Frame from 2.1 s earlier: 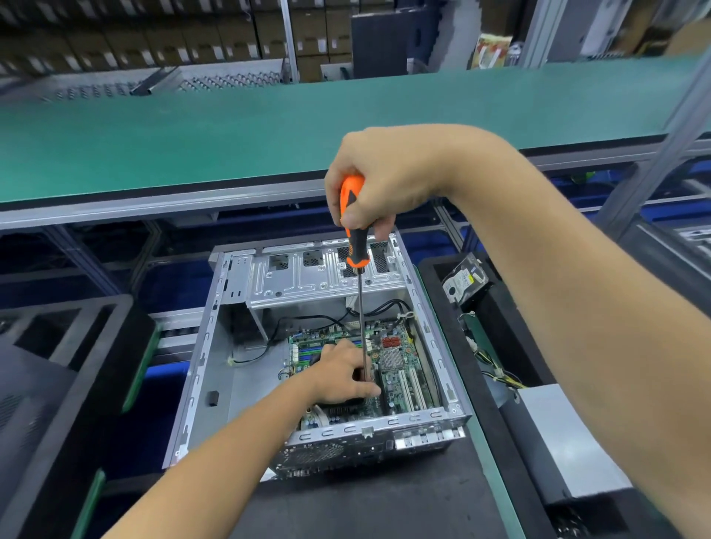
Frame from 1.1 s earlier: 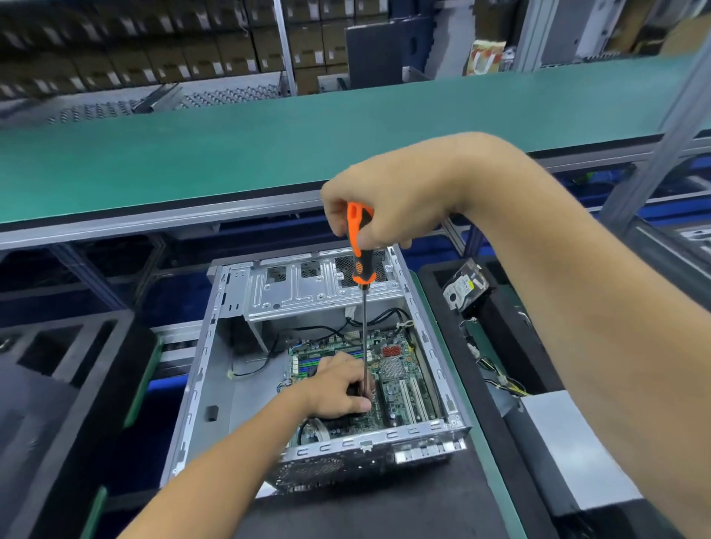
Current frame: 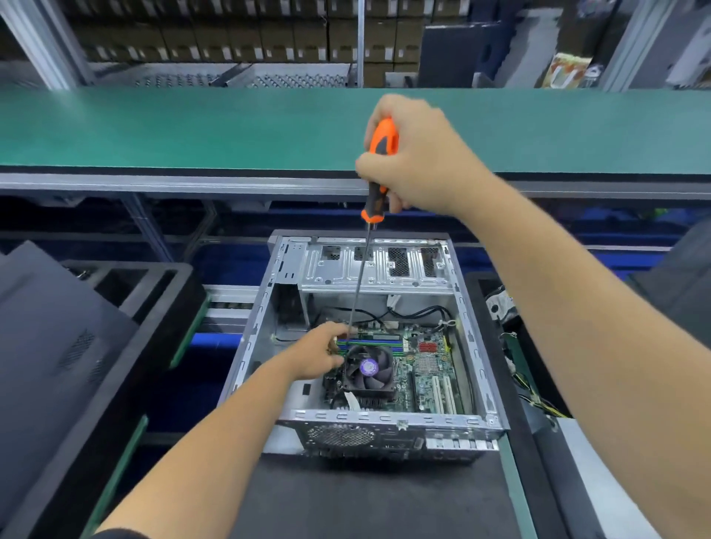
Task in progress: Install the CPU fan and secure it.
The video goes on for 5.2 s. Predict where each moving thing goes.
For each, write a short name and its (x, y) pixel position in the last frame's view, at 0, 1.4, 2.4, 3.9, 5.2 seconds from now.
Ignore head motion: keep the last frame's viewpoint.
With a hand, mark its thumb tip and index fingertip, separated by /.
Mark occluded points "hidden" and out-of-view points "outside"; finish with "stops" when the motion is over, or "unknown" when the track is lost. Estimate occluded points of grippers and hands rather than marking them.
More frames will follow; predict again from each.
orange and black screwdriver: (372, 216) (340, 239) (342, 242) (342, 252) (337, 250)
left hand: (343, 356)/(355, 335) (338, 356)/(341, 355) (329, 348)/(336, 357) (337, 360)/(340, 360) (330, 352)/(336, 352)
right hand: (364, 160)/(372, 144) (316, 193)/(325, 179) (321, 197)/(329, 180) (315, 213)/(338, 208) (313, 208)/(323, 208)

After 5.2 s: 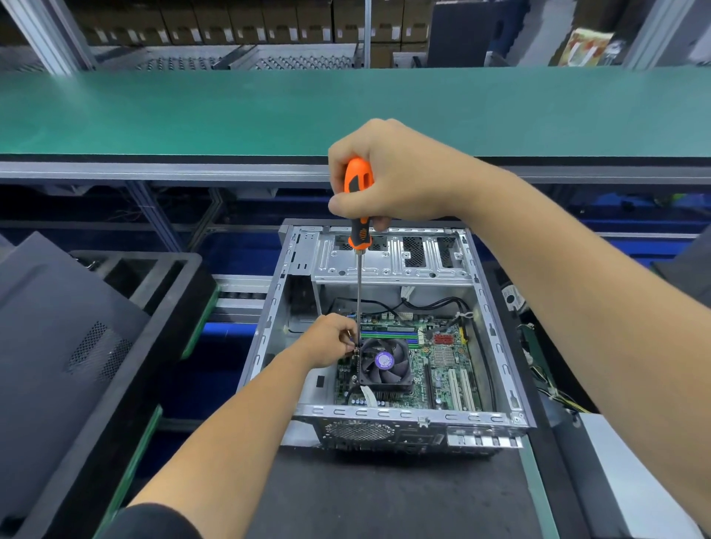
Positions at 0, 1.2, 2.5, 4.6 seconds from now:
orange and black screwdriver: (360, 242) (368, 240) (354, 237) (447, 212)
left hand: (345, 344)/(352, 345) (356, 354)/(351, 355) (352, 349)/(354, 348) (387, 359)/(390, 338)
right hand: (334, 197)/(345, 197) (347, 190)/(357, 190) (331, 175)/(357, 177) (424, 153)/(441, 149)

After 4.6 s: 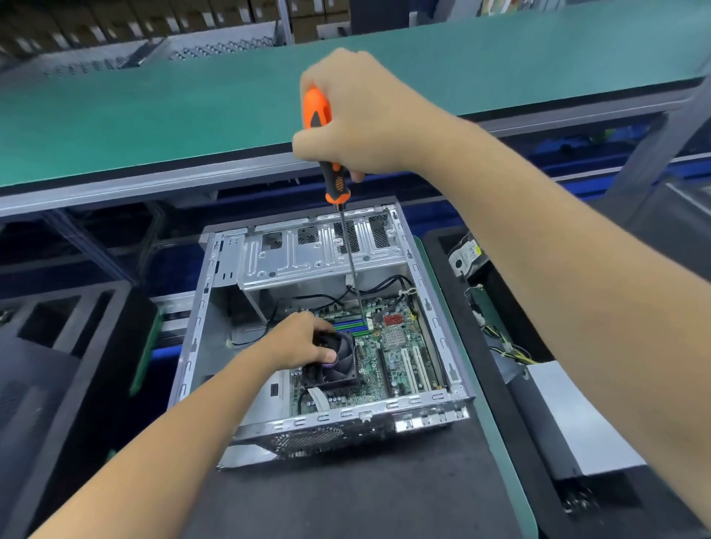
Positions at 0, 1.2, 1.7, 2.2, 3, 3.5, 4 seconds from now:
orange and black screwdriver: (338, 197) (353, 222) (352, 216) (349, 220) (373, 225) (378, 223) (366, 215)
left hand: (333, 354)/(336, 331) (365, 376)/(358, 334) (374, 367)/(357, 340) (366, 346)/(361, 342) (366, 342)/(363, 336) (371, 334)/(361, 338) (344, 321)/(357, 322)
right hand: (294, 135)/(312, 128) (322, 175)/(341, 168) (319, 165)/(339, 155) (315, 162)/(334, 154) (339, 176)/(361, 169) (345, 171)/(366, 165) (335, 157)/(355, 149)

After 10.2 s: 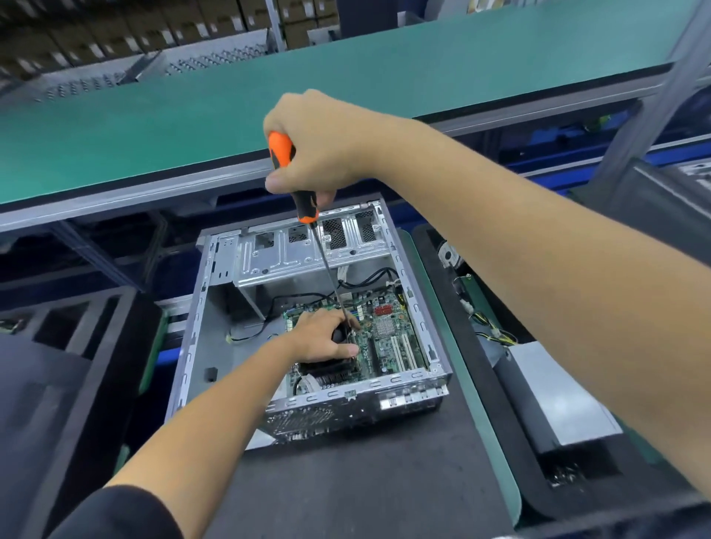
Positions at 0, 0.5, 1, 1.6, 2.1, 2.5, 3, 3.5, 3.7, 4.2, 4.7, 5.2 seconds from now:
orange and black screwdriver: hidden hidden (324, 212) (334, 219) (339, 220) (347, 224) (330, 232) (342, 226) (343, 224) (348, 222) (341, 227) (332, 234)
left hand: (358, 344)/(359, 325) (351, 340)/(359, 327) (363, 354)/(355, 352) (361, 349)/(357, 349) (363, 349)/(355, 347) (362, 355)/(356, 353) stops

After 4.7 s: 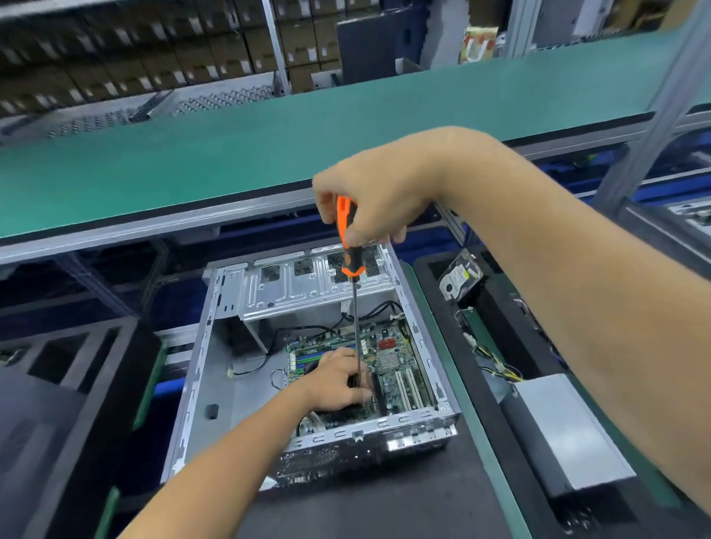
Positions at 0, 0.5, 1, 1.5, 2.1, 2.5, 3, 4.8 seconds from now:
orange and black screwdriver: (353, 270) (345, 276) (348, 283) (332, 275) (245, 277) (250, 292) (247, 290) (240, 305)
left hand: (373, 393)/(365, 389) (371, 393)/(360, 387) (372, 392)/(367, 389) (368, 393)/(371, 388) (282, 399)/(294, 399) (307, 407)/(299, 404) (304, 407)/(301, 402) (303, 415)/(297, 405)
right hand: (344, 230)/(335, 225) (333, 237)/(327, 236) (334, 241)/(326, 238) (309, 241)/(308, 219) (203, 234)/(217, 215) (219, 251)/(227, 237) (213, 248)/(218, 234) (209, 267)/(226, 260)

